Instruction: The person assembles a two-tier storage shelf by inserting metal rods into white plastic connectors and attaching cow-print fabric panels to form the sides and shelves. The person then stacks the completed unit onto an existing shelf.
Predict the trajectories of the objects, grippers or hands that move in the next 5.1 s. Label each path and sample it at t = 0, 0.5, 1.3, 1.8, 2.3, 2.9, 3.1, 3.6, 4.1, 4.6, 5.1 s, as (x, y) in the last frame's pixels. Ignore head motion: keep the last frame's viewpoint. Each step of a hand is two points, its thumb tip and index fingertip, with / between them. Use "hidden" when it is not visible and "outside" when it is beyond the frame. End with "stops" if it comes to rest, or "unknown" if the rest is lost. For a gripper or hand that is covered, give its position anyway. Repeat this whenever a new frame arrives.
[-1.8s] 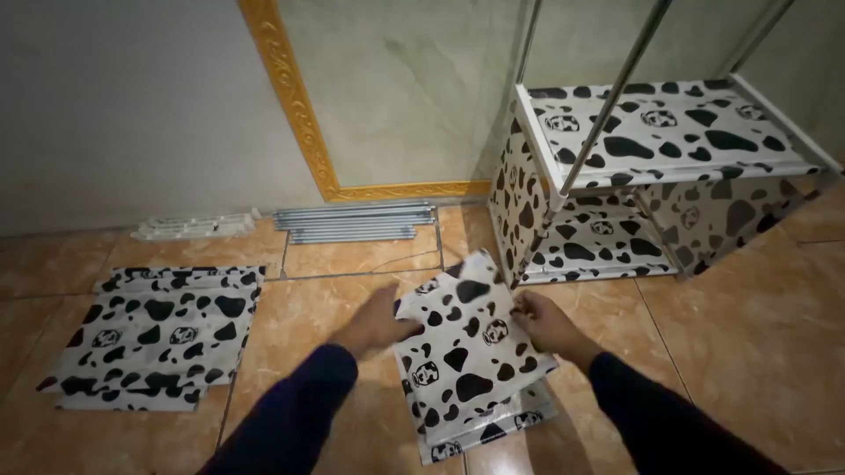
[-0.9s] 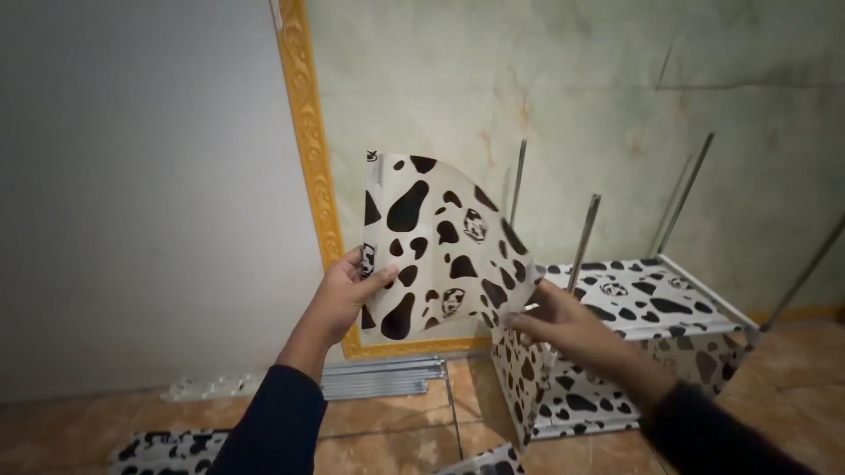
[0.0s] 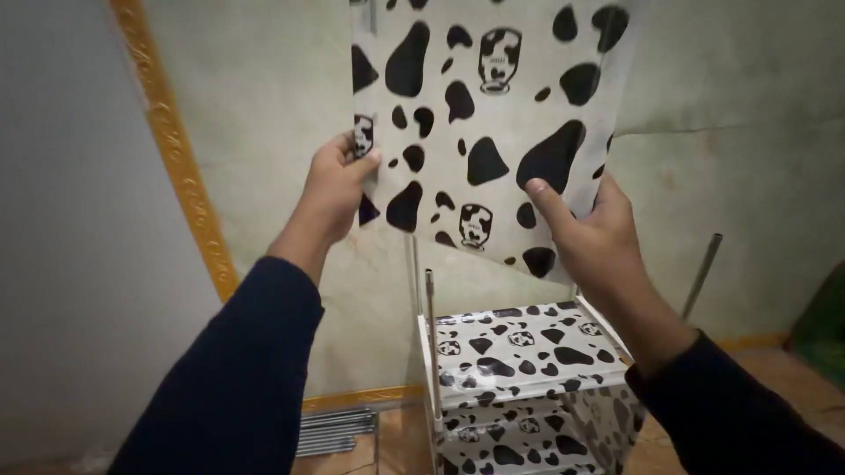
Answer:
cow-print fabric side panel: (486, 112) (575, 87) (635, 122) (670, 123) (711, 128) (707, 130) (700, 129) (699, 129) (699, 133) (695, 137) (706, 138)
left hand: (378, 153)/(378, 134) (456, 105)/(458, 86) (509, 162)/(509, 153) (521, 179)/(521, 168) (534, 194)/(551, 189) (535, 201)/(549, 196) (531, 199)/(547, 195) stops
right hand: (537, 187)/(544, 174) (614, 209)/(615, 218) (641, 254)/(642, 260) (699, 250)/(700, 252) (799, 284)/(811, 271) (826, 313)/(837, 311) (823, 308)/(823, 307) (820, 313)/(822, 317) (819, 305)/(813, 315) (828, 300)/(817, 316) (799, 340)/(815, 351)

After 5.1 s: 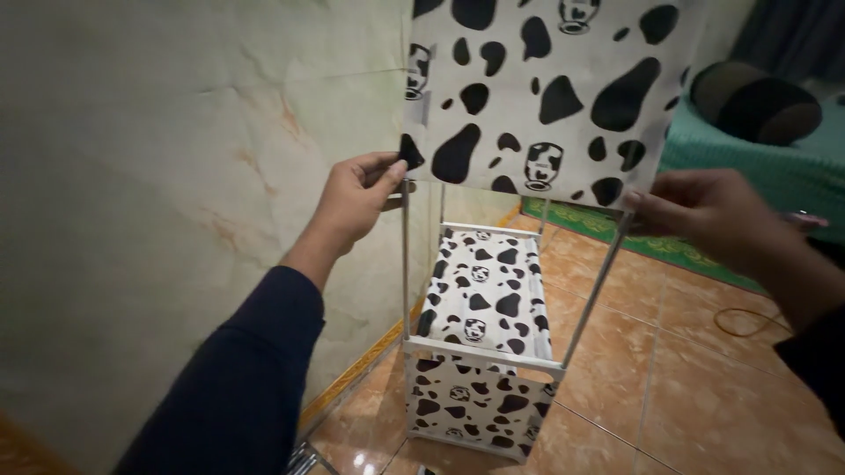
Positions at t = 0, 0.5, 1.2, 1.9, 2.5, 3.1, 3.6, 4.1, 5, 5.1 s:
cow-print fabric side panel: (541, 73) (546, 71) (543, 78) (541, 80) (542, 83) (548, 66) (551, 69) (549, 71) (524, 79) (533, 84)
left hand: (402, 166)/(408, 160) (402, 167)/(414, 161) (399, 164)/(408, 172) (398, 163)/(411, 165) (397, 172)/(406, 172) (397, 178)/(403, 169) (403, 193)/(396, 159) (404, 197)/(397, 165) (395, 192)/(394, 176) (400, 187)/(397, 172)
right hand: (634, 202)/(629, 206) (630, 201)/(624, 207) (635, 205)/(628, 210) (633, 205)/(625, 208) (643, 204)/(671, 186) (441, 179)/(430, 184) (443, 177)/(434, 180) (441, 175)/(433, 179) (543, 236)/(551, 250) (624, 195)/(651, 185)

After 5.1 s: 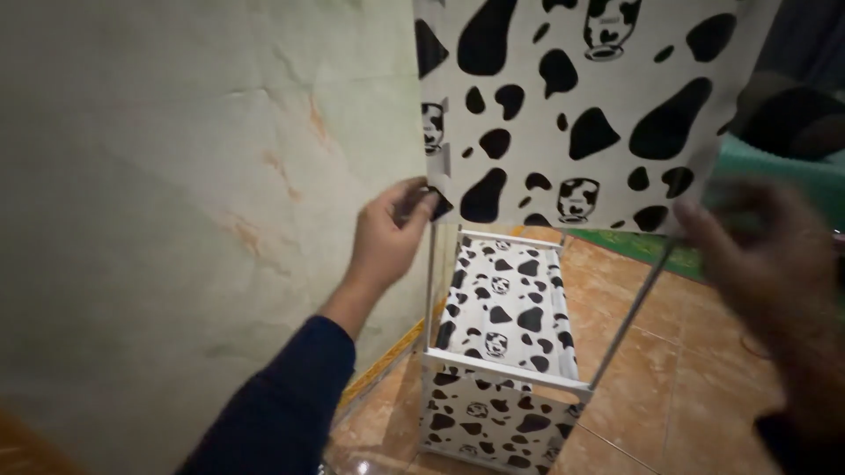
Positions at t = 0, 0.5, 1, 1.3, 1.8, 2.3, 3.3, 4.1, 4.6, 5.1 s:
cow-print fabric side panel: (581, 92) (571, 146) (517, 295) (514, 300) (531, 289) (466, 269) (472, 202) (464, 180) (556, 183) (548, 218)
cow-print shelf unit with metal rods: (502, 350) (502, 350) (502, 350) (502, 350) (520, 416) (575, 355) (595, 306) (528, 324) (514, 339) (539, 337)
left hand: (433, 198)/(428, 182) (429, 222)/(428, 214) (416, 338)/(414, 329) (421, 321)/(409, 303) (462, 290)/(434, 271) (544, 385)/(497, 354) (471, 284)/(425, 262) (552, 377)/(549, 356) (460, 311)/(451, 307) outside
right hand: (680, 214)/(709, 203) (640, 276)/(633, 269) (579, 382)/(574, 375) (597, 366)/(588, 356) (602, 375)/(601, 365) (606, 327)/(613, 309) (684, 368)/(695, 369) (655, 318)/(659, 306) (613, 370)/(619, 364) outside

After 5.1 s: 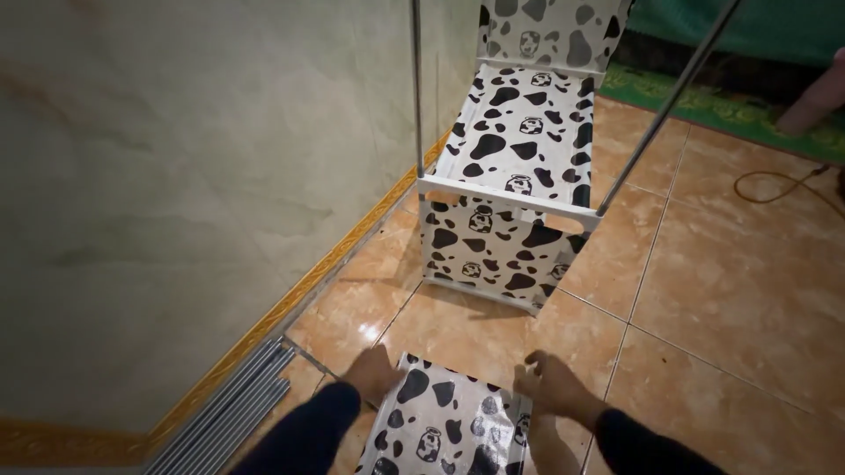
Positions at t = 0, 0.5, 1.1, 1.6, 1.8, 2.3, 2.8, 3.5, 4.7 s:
cow-print fabric side panel: (446, 429) (448, 423) (479, 242) outside outside outside outside outside outside
left hand: (399, 383)/(390, 364) (416, 363)/(410, 359) (418, 198)/(429, 185) outside outside outside outside outside outside
right hand: (515, 381)/(529, 362) (519, 384)/(518, 359) (532, 290)/(524, 282) outside outside outside outside outside outside

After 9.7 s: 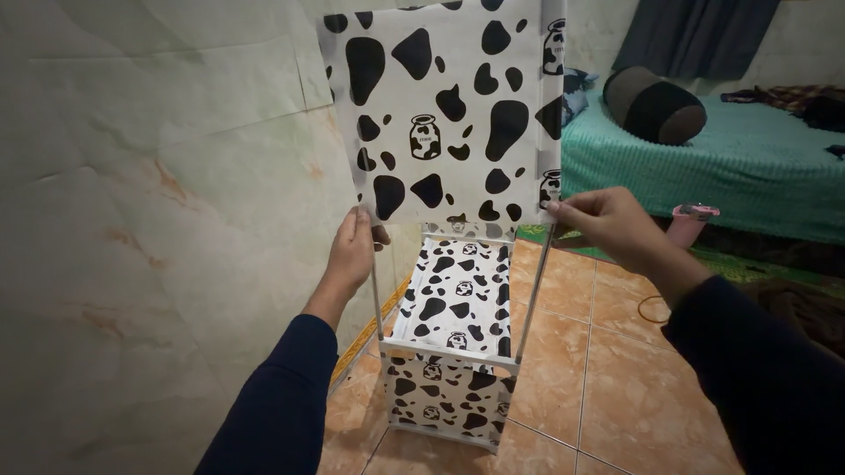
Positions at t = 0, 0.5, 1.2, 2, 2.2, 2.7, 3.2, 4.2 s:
cow-print fabric side panel: (450, 116) (453, 120) (475, 154) (460, 297) (462, 299) (451, 298) (451, 298) hidden
left hand: (364, 211)/(381, 219) (365, 211)/(382, 227) (370, 215)/(364, 204) (379, 290)/(368, 273) (382, 282)/(376, 274) (374, 306)/(364, 294) (237, 399)/(238, 423) outside
right hand: (554, 209)/(548, 218) (551, 226)/(547, 227) (561, 227)/(557, 222) (537, 312)/(538, 308) (536, 310)/(537, 311) (545, 311)/(547, 305) (378, 344)/(373, 371) outside

